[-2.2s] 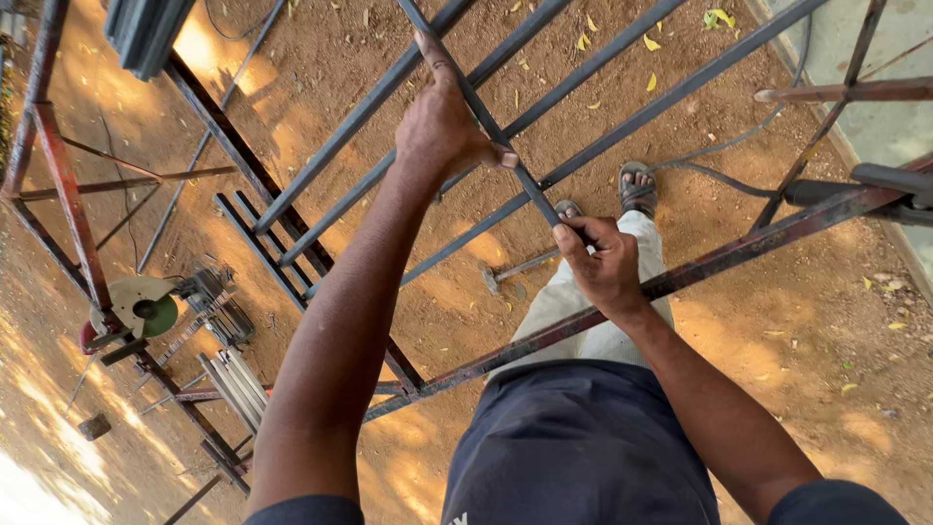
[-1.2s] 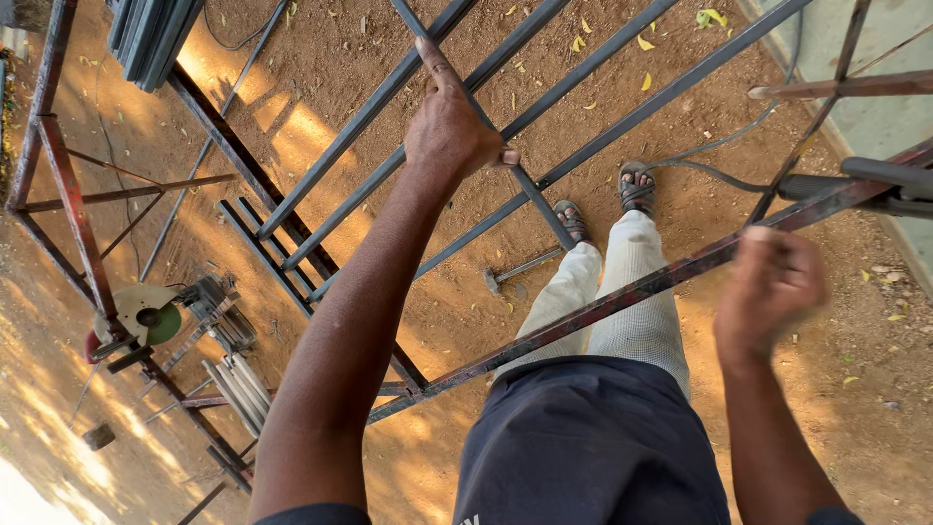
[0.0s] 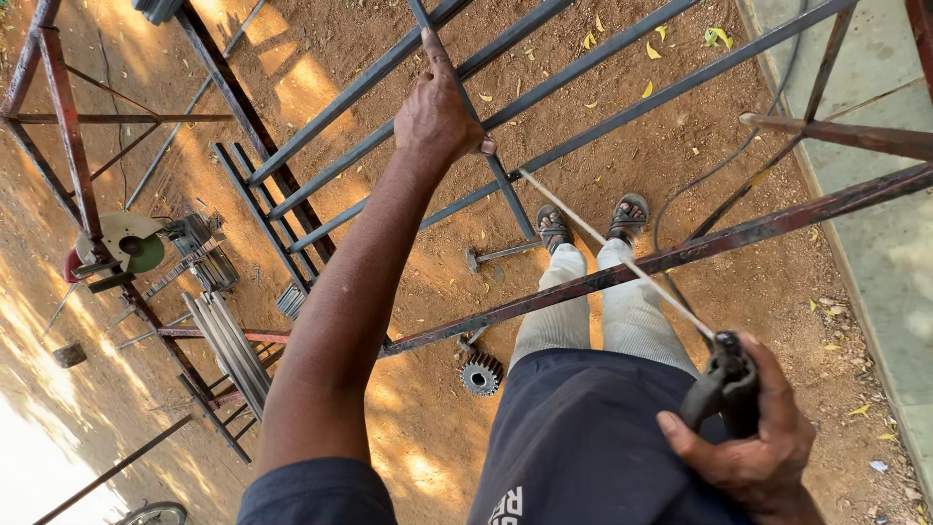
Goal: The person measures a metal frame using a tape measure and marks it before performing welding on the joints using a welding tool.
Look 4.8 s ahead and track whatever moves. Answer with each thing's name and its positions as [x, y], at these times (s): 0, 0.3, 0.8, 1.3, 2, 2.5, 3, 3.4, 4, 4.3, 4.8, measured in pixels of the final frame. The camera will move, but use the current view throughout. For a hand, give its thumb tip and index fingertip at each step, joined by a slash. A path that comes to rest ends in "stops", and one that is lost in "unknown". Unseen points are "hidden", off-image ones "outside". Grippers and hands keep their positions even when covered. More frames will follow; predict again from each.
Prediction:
black welding electrode holder with rod: [729, 386] [701, 372] [703, 366] [698, 365] [715, 365] [707, 367] [704, 367] [714, 357] [707, 360] [708, 363] [868, 327]
left hand: [485, 142]/[413, 32] [486, 145]/[411, 35] [487, 147]/[410, 39] [474, 123]/[421, 35] [486, 143]/[429, 46] [481, 133]/[431, 55] [457, 103]/[437, 54] [477, 121]/[441, 70] [473, 128]/[438, 69] [465, 108]/[445, 61] [480, 123]/[426, 42]
right hand: [668, 414]/[751, 337] [649, 399]/[725, 317] [650, 401]/[723, 313] [654, 396]/[729, 316] [660, 398]/[736, 313] [655, 400]/[733, 315] [660, 399]/[729, 316] [667, 391]/[745, 305] [659, 393]/[731, 305] [663, 391]/[731, 306] [782, 329]/[895, 284]

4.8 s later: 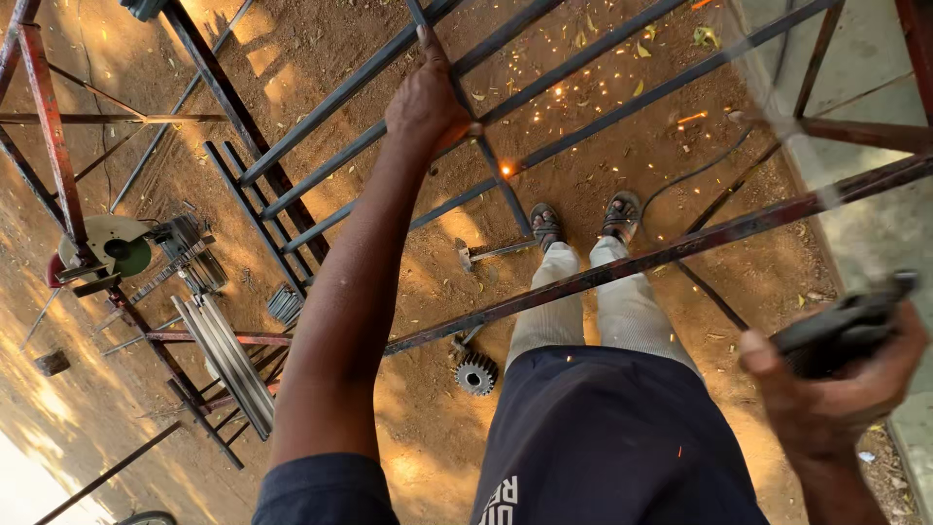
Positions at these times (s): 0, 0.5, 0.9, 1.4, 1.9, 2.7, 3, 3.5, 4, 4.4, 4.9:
short dark metal crossbar: [468, 111] [464, 99] [456, 98] [461, 104] [456, 113] [450, 105] stops
black welding electrode holder with rod: [838, 332] [895, 237] [859, 227] [866, 225] [850, 213] [762, 196] stops
green tape measure: hidden hidden hidden hidden hidden hidden hidden [464, 102] [473, 139] [456, 157] [350, 102]
left hand: [473, 121]/[422, 35] [465, 118]/[426, 45] [482, 125]/[418, 29] [498, 130]/[434, 34] [509, 133]/[435, 39] [474, 92]/[471, 84] [477, 82]/[479, 90] [474, 77]/[476, 85] [488, 146]/[446, 62] [486, 171]/[427, 61] [355, 91]/[348, 96]
right hand: [758, 333]/[860, 294] [868, 212]/outside [834, 186]/[899, 212] [866, 180]/[891, 199] [855, 200]/[868, 205] [618, 85]/[636, 50] [558, 89]/[560, 59] [565, 85]/[573, 60] [508, 105]/[504, 105] [463, 146]/[472, 151] outside

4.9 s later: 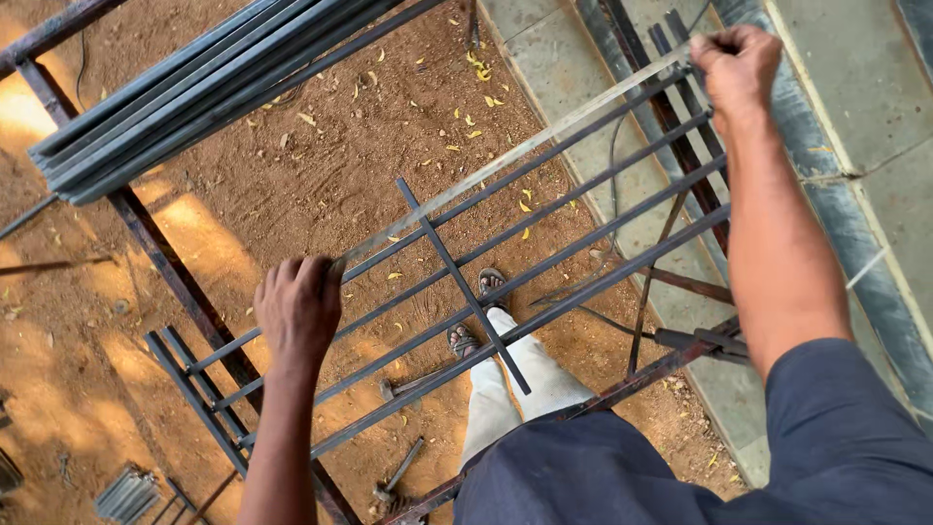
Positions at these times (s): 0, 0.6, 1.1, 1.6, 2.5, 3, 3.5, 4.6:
short dark metal crossbar: [464, 286] [464, 286] [450, 295] [451, 297] [397, 316] [397, 316] [397, 316] [429, 311]
green tape measure: [329, 271] [336, 256] [338, 263] [343, 265] [440, 241] [461, 202] [458, 196] [459, 193]
left hand: [341, 265]/[328, 267] [344, 250]/[334, 253] [347, 255]/[334, 261] [351, 255]/[341, 257] [282, 291]/[304, 292] [236, 320]/[259, 318] [247, 332]/[266, 329] [445, 246]/[408, 249]
right hand: [693, 43]/[701, 40] [639, 100]/[638, 90] [432, 251]/[443, 232] [434, 253]/[442, 235] [455, 241]/[434, 231] [469, 206]/[450, 204] [468, 199]/[451, 206] [462, 203]/[442, 204]

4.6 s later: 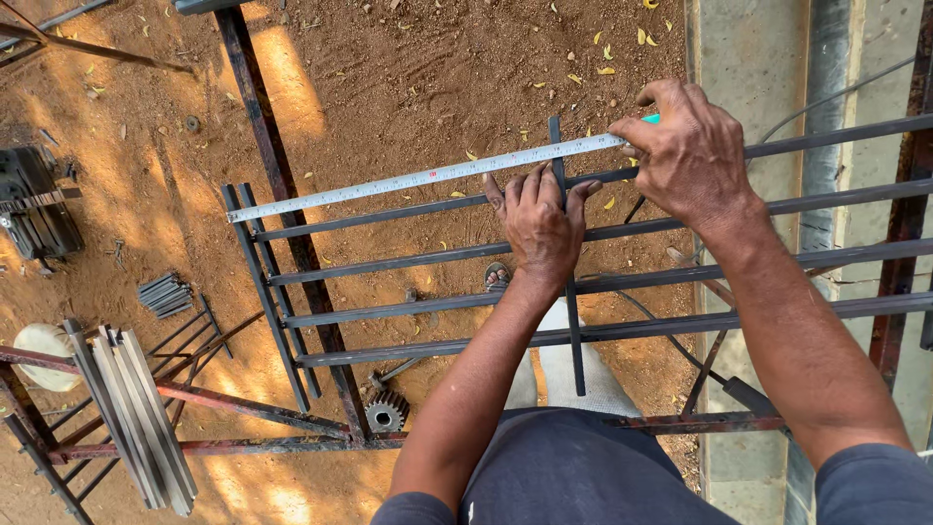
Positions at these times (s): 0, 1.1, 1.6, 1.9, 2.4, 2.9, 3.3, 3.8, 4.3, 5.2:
short dark metal crossbar: [567, 257] [570, 255] [571, 256] [572, 260] [574, 261] [579, 242] stops
green tape measure: [649, 125] [648, 126] [649, 124] [646, 125] [647, 123] [667, 114] [613, 213] [488, 171] [484, 149] [507, 150]
left hand: [597, 183]/[550, 167] [570, 179]/[557, 175] [570, 181]/[558, 180] [570, 178]/[556, 176] [581, 180]/[552, 165] [577, 181]/[540, 155] [665, 233]/[605, 138] [509, 167]/[498, 160] [508, 145]/[497, 141] [529, 147]/[520, 146]
right hand: [643, 139]/[620, 131] [645, 141]/[619, 129] [637, 137]/[619, 129] [638, 142]/[620, 131] [642, 140]/[621, 131] [633, 140]/[623, 120] [605, 155]/[604, 160] [800, 83]/[775, 102] [808, 81]/[788, 103] [684, 123]/[665, 129]

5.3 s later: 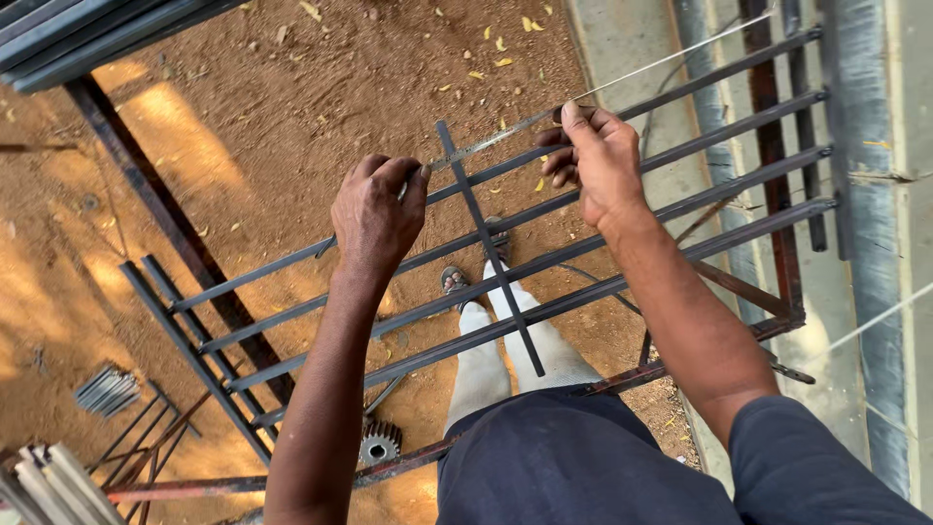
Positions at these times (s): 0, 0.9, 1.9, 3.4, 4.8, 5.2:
short dark metal crossbar: [490, 248] [490, 248] [499, 247] [504, 251] [496, 263] [496, 272]
green tape measure: [408, 179] [404, 181] [411, 172] [408, 169] [468, 229] hidden
left hand: [424, 171]/[415, 168] [419, 172]/[412, 171] [424, 166]/[415, 163] [427, 160]/[416, 159] [489, 234]/[471, 219] [487, 227]/[462, 223]
right hand: [569, 107]/[558, 117] [637, 81]/[627, 97] [478, 191]/[490, 178] [474, 197]/[492, 185] [463, 198]/[484, 184] [482, 209]/[492, 190]

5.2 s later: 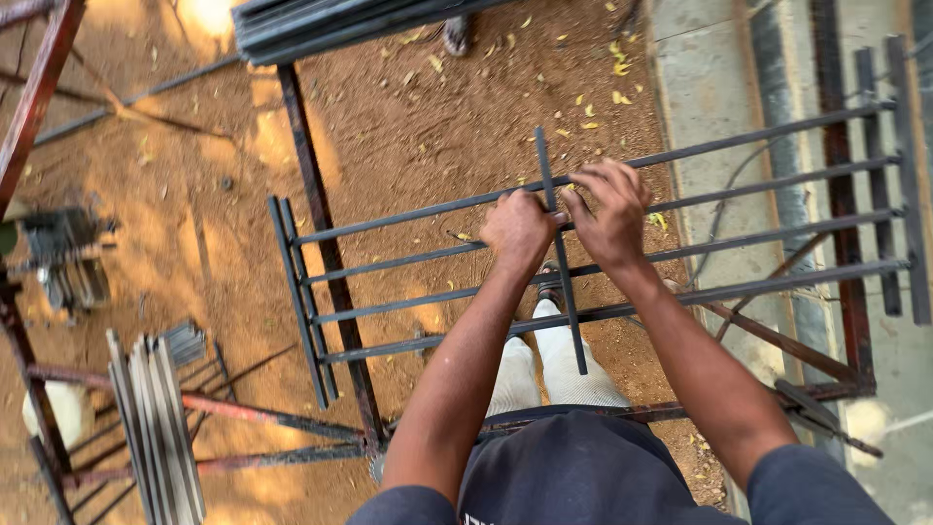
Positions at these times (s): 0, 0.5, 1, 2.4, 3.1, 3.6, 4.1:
short dark metal crossbar: [561, 251] [578, 236] [542, 243] [538, 235] [535, 239] stops
black welding electrode holder with rod: [809, 410] [809, 410] [787, 400] [701, 327] [696, 334] [688, 336] [688, 334]
left hand: [560, 211]/[538, 207] [580, 203]/[549, 200] [546, 210]/[517, 210] [545, 205]/[510, 199] [541, 204]/[502, 192] stops
right hand: [561, 192]/[572, 178] [778, 405]/[769, 413] [786, 373]/[781, 379] [644, 351]/[712, 273] [643, 362]/[704, 280] [635, 364]/[700, 282] [636, 360]/[695, 280]

